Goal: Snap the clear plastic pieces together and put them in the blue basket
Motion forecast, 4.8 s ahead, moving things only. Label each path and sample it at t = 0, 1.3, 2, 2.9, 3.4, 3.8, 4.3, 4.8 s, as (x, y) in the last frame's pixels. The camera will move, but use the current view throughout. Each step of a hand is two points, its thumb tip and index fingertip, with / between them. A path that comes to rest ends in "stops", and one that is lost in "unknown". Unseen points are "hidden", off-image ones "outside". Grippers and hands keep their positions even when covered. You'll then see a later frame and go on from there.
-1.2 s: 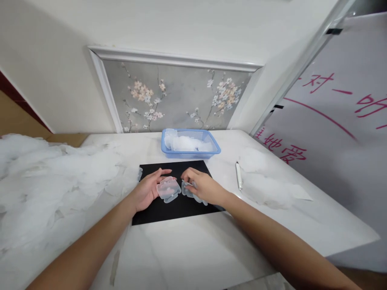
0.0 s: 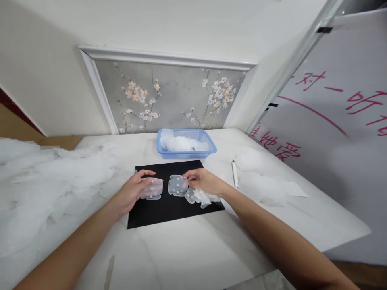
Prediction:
bunch of clear plastic pieces: (201, 197) (201, 197) (205, 202) (204, 201) (191, 145) (190, 143) (199, 136) (199, 136)
clear plastic piece: (152, 188) (179, 184) (179, 185) (178, 187) hidden hidden hidden hidden
clear plastic piece: hidden hidden (150, 183) (150, 217) (163, 192) (163, 190) (169, 192) (174, 191)
left hand: (155, 177)/(154, 176) (131, 179)/(140, 174) (151, 172)/(148, 178) (163, 221)/(157, 229) (160, 181)/(165, 180) (155, 175)/(166, 179) (162, 182)/(162, 171) (103, 167)/(104, 165)
right hand: (187, 185)/(181, 182) (185, 181)/(186, 187) (190, 191)/(187, 186) (187, 186)/(187, 188) (181, 139)/(181, 140) (182, 130)/(183, 134) (169, 190)/(174, 190) (172, 187)/(174, 188)

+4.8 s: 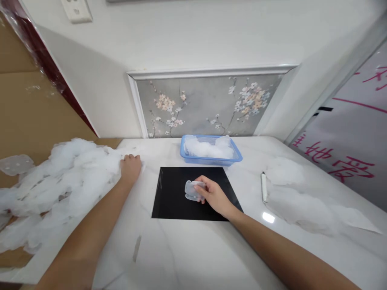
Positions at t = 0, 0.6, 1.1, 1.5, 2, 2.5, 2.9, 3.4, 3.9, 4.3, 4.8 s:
clear plastic piece: (194, 190) (202, 183) (186, 233) (198, 184) (200, 184) (200, 185) (200, 186) (202, 189) (202, 186) (199, 184) (204, 181)
clear plastic piece: hidden (176, 174) (177, 173) (178, 178) (181, 186) (180, 185) (180, 186) (180, 190) (181, 191) (182, 192) (187, 197)
left hand: (137, 162)/(137, 160) (175, 179)/(177, 179) (176, 174)/(178, 173) (176, 178)/(181, 182) (180, 184)/(181, 173) (171, 185)/(181, 171) (171, 187)/(181, 171) (173, 192)/(185, 172) (178, 191)/(186, 174) (180, 190)/(188, 182) (183, 194)/(183, 195)
right hand: (192, 186)/(194, 188) (204, 176)/(197, 174) (180, 244)/(175, 235) (203, 173)/(199, 175) (211, 165)/(199, 175) (210, 166)/(199, 176) (208, 169)/(200, 175) (208, 172)/(198, 180) (205, 175)/(200, 175) (204, 190)/(194, 173) (207, 173)/(207, 173)

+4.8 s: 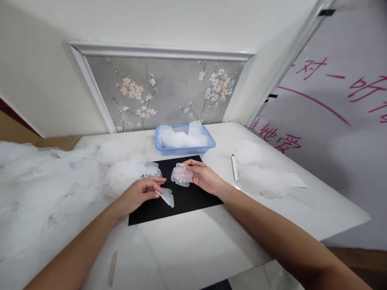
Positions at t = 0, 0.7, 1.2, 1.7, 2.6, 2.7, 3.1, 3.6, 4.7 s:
clear plastic piece: (182, 175) (177, 186) hidden hidden hidden hidden hidden hidden hidden
clear plastic piece: (167, 197) (169, 187) hidden hidden hidden hidden hidden hidden hidden
bunch of clear plastic pieces: hidden hidden (178, 186) (183, 181) (201, 184) (203, 182) (206, 183) (201, 183) (200, 183)
clear plastic piece: hidden hidden (156, 176) (169, 187) (179, 177) (179, 174) (179, 178) (178, 175) (178, 175)
left hand: (162, 194)/(162, 195) (166, 184)/(165, 176) (154, 176)/(155, 179) (160, 182)/(162, 185) (150, 175)/(155, 167) (152, 184)/(155, 168) (154, 185)/(152, 179) (145, 168)/(156, 165) (139, 164)/(154, 163)
right hand: (184, 166)/(185, 166) (173, 183)/(176, 179) (167, 190)/(163, 180) (177, 184)/(171, 182) (183, 172)/(183, 172) (184, 170)/(184, 170) (186, 171)/(183, 170) (181, 170)/(184, 172) (183, 169)/(181, 169)

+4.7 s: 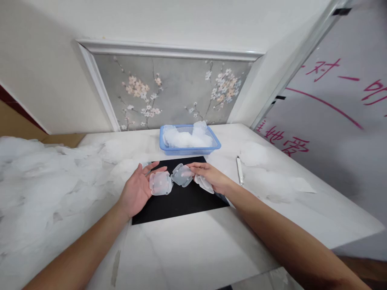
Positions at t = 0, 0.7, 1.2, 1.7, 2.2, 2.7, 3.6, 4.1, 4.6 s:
bunch of clear plastic pieces: (204, 184) (202, 187) (188, 192) (170, 188) (198, 181) (193, 189) (195, 187) (193, 186) (197, 180)
clear plastic piece: (161, 183) (162, 184) (166, 187) (161, 185) (179, 185) hidden hidden hidden hidden
clear plastic piece: hidden hidden hidden (150, 186) (160, 194) (172, 195) (178, 196) (172, 192) (189, 177)
left hand: (143, 162)/(158, 162) (143, 162)/(159, 162) (145, 161)/(166, 161) (155, 196)/(156, 182) (155, 202)/(166, 200) (180, 200)/(169, 166) (179, 213)/(179, 172) (176, 207)/(176, 177) (160, 186)/(160, 163)
right hand: (188, 169)/(185, 169) (188, 165)/(188, 177) (173, 182)/(187, 179) (167, 194)/(166, 186) (195, 180)/(190, 184) (182, 181)/(179, 184) (185, 179)/(181, 183) (187, 178)/(181, 183) (185, 169)/(186, 172)

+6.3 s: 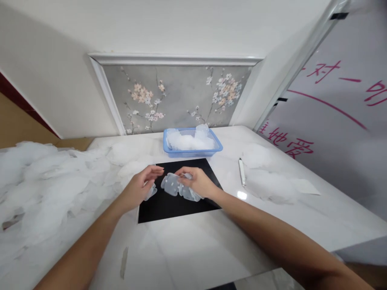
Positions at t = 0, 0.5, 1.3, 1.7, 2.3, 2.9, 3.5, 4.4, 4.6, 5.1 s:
bunch of clear plastic pieces: (190, 189) (190, 141) (199, 140) hidden hidden hidden hidden hidden hidden hidden
clear plastic piece: hidden hidden (188, 175) (188, 174) (191, 175) (191, 184) (190, 180) (205, 182) (205, 182) (201, 183)
clear plastic piece: hidden hidden (162, 174) (168, 176) (172, 175) (172, 184) (177, 182) (185, 179) stops
left hand: (157, 180)/(163, 171) (143, 192)/(151, 186) (160, 173)/(157, 178) (163, 176)/(165, 170) (163, 178)/(167, 178) (170, 184)/(168, 171) (160, 174)/(163, 168) (157, 177)/(160, 170) (157, 172)/(157, 167) (156, 176)/(161, 170)
right hand: (179, 179)/(175, 178) (185, 132)/(190, 133) (189, 166)/(187, 171) (192, 163)/(185, 167) (194, 171)/(197, 172) (190, 179)/(189, 173) (182, 177)/(187, 175) (189, 175)/(187, 170) (190, 176)/(189, 171) (196, 179)/(185, 176)

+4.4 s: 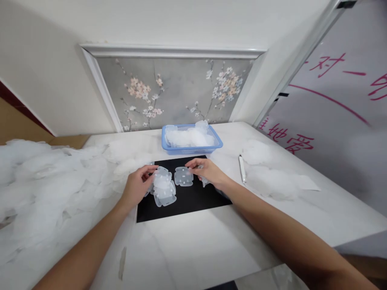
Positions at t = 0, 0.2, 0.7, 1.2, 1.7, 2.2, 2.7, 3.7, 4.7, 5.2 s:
clear plastic piece: (204, 179) (205, 179) (200, 180) (199, 178) (203, 181) (201, 182) (202, 181) (202, 180) (191, 187) (204, 182)
clear plastic piece: (161, 177) (160, 176) (161, 178) (162, 181) (160, 176) (163, 177) (165, 180) (184, 168) hidden hidden
clear plastic piece: hidden hidden hidden hidden hidden hidden hidden (158, 172) (172, 177) (180, 168)
left hand: (155, 174)/(158, 167) (155, 170)/(155, 165) (154, 174)/(159, 167) (157, 173)/(157, 175) (149, 163)/(159, 164) (143, 161)/(161, 162) (144, 162)/(164, 162) (158, 172)/(155, 173) (153, 171)/(155, 163) (148, 163)/(162, 163)
right hand: (188, 173)/(186, 167) (189, 173)/(188, 168) (195, 177)/(184, 173) (185, 166)/(186, 168) (188, 165)/(186, 163) (185, 167)/(186, 168) (174, 188)/(168, 178) (190, 164)/(191, 162) (179, 172)/(181, 174) (188, 167)/(187, 166)

